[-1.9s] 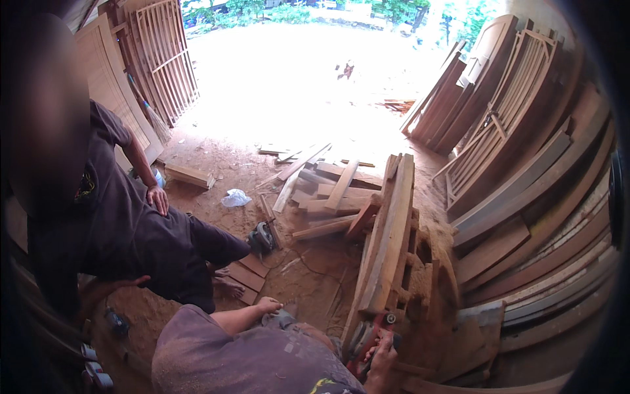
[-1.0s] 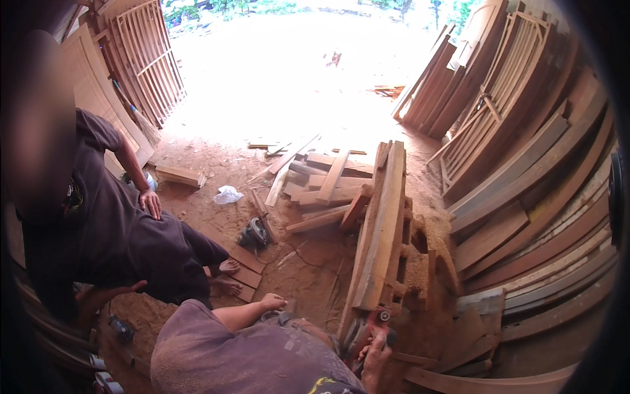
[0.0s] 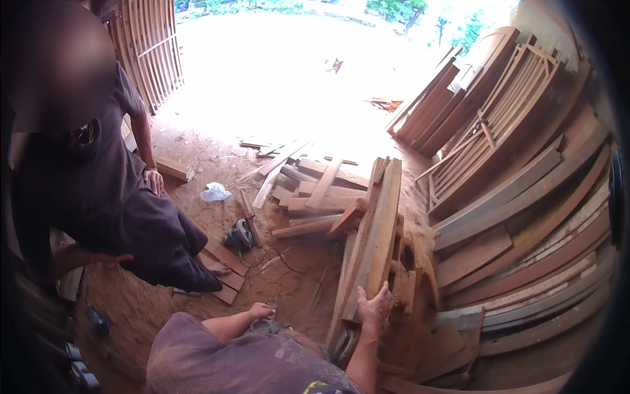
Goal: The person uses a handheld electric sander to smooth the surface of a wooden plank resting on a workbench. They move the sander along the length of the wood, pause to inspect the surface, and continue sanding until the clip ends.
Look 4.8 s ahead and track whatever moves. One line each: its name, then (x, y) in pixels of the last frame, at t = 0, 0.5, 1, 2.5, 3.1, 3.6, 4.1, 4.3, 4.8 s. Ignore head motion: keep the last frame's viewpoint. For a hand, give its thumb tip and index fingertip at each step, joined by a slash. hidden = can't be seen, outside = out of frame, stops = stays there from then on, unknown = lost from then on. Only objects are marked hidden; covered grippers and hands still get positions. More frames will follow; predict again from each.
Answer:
left hand: (275, 311)/(272, 311) (275, 306)/(273, 306) (278, 297)/(276, 298) (265, 281)/(263, 282) (265, 285)/(263, 286) (268, 285)/(266, 286) (278, 290)/(275, 291) (276, 295)/(272, 294) (271, 300)/(267, 298)
right hand: (361, 290)/(389, 282) (358, 292)/(386, 282) (357, 292)/(388, 288) (359, 292)/(385, 292) (360, 295)/(385, 295) (358, 292)/(385, 293) (357, 289)/(381, 288) (355, 287)/(379, 288) (352, 287)/(372, 289)

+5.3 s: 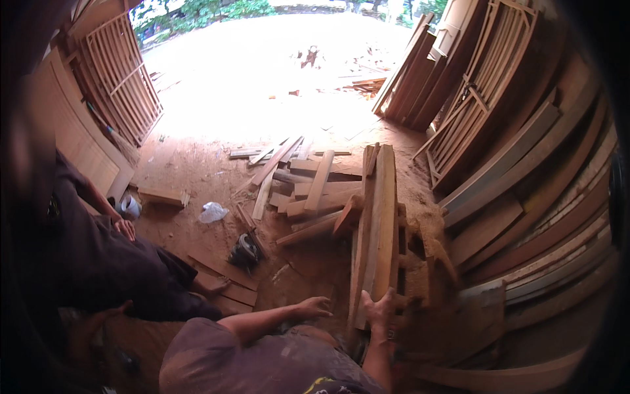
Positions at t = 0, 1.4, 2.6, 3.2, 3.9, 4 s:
left hand: (330, 317)/(329, 301) (360, 337)/(357, 296) (353, 334)/(349, 296) (366, 315)/(353, 298) (366, 319)/(355, 305) (367, 319)/(356, 304)
right hand: (364, 292)/(387, 288) (388, 348)/(376, 352) (388, 348)/(374, 356) (387, 346)/(374, 354) (391, 349)/(376, 357) (391, 349)/(376, 358)

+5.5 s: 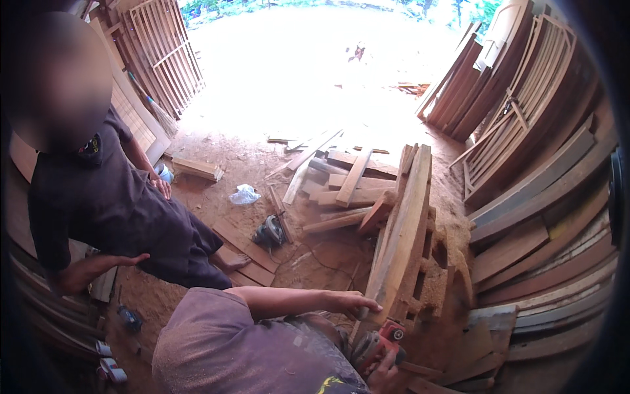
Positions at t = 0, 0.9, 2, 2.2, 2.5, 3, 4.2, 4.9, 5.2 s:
left hand: (379, 307)/(373, 315) (379, 306)/(372, 281) (368, 329)/(365, 287) (370, 330)/(366, 288) (373, 333)/(369, 290) (364, 324)/(374, 286) (360, 305)/(360, 284) (360, 308)/(362, 284) (371, 321)/(372, 295)
right hand: (394, 350)/(375, 358) (396, 350)/(377, 358) (394, 346)/(387, 354) (391, 347)/(385, 358) (394, 345)/(394, 356) (372, 303)/(407, 293) (386, 270)/(418, 259) (396, 250)/(417, 239) (398, 248)/(419, 238)

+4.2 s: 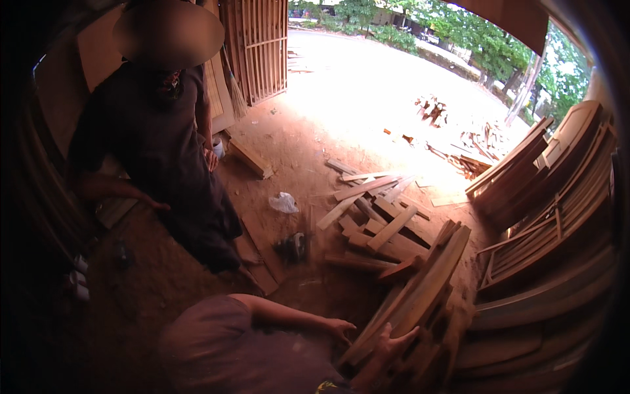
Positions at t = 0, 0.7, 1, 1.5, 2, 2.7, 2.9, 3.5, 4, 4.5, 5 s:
long thick wooden plank: (425, 294) (427, 292) (429, 292) (426, 292) (426, 300) (423, 302) (420, 300) (420, 299) (429, 292) (459, 276) (465, 270)
left hand: (350, 347)/(357, 329) (349, 350)/(359, 330) (354, 366)/(364, 343) (349, 376)/(365, 347) (348, 375)/(371, 339) (346, 375)/(365, 338) (346, 375)/(360, 339) (346, 371)/(364, 335) (359, 365)/(382, 325) (430, 330)/(438, 289) (441, 322)/(444, 283)
right hand: (388, 327)/(421, 327) (404, 313)/(427, 309) (407, 311)/(428, 309) (408, 310)/(428, 310) (409, 359)/(415, 359) outside outside outside outside stops

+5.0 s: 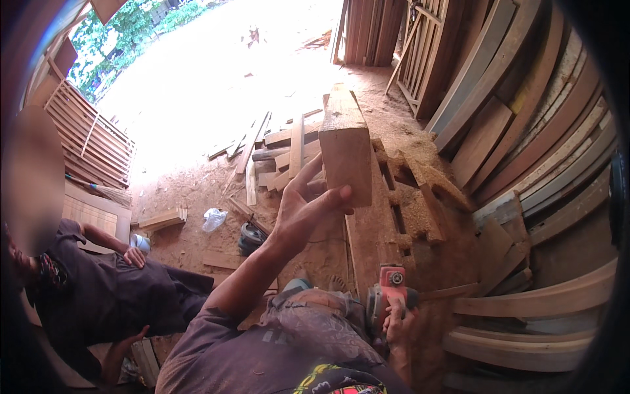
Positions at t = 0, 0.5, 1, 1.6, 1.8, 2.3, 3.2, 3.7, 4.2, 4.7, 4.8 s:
long thick wooden plank: (344, 120) (350, 132) (356, 174) stops
left hand: (348, 189)/(329, 151) (358, 205)/(335, 164) (376, 284)/(354, 239) (379, 288)/(358, 244) (366, 284)/(356, 240) (361, 273)/(389, 250) (352, 262)/(379, 239) (347, 276)/(377, 257) (353, 288)/(376, 255) (347, 254)/(369, 222) (348, 254)/(370, 220)

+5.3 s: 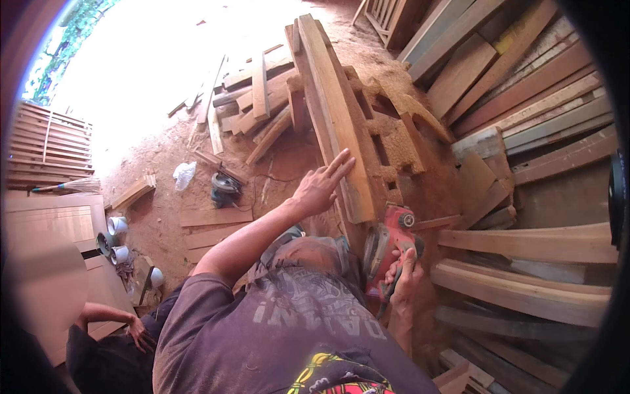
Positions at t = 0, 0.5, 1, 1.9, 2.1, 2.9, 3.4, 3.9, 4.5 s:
red electric hand planer: (391, 248) (380, 225) (361, 176) (362, 178) (343, 127) (373, 226) (345, 133) (306, 25) (365, 186)
left hand: (331, 195)/(352, 157) (323, 194)/(323, 158) (252, 274)/(246, 275) (246, 222)/(244, 222) (246, 213)/(246, 213) (238, 216)/(239, 217) (243, 184)/(245, 185) (237, 195)/(239, 198) (243, 219)/(245, 219)
right hand: (412, 250)/(394, 255) (404, 235)/(389, 248) (385, 162)/(377, 187) (389, 180)/(381, 205) (366, 115)/(358, 138) (399, 236)/(391, 258) (369, 126)/(365, 153) (312, 2)/(309, 16) (389, 188)/(383, 215)

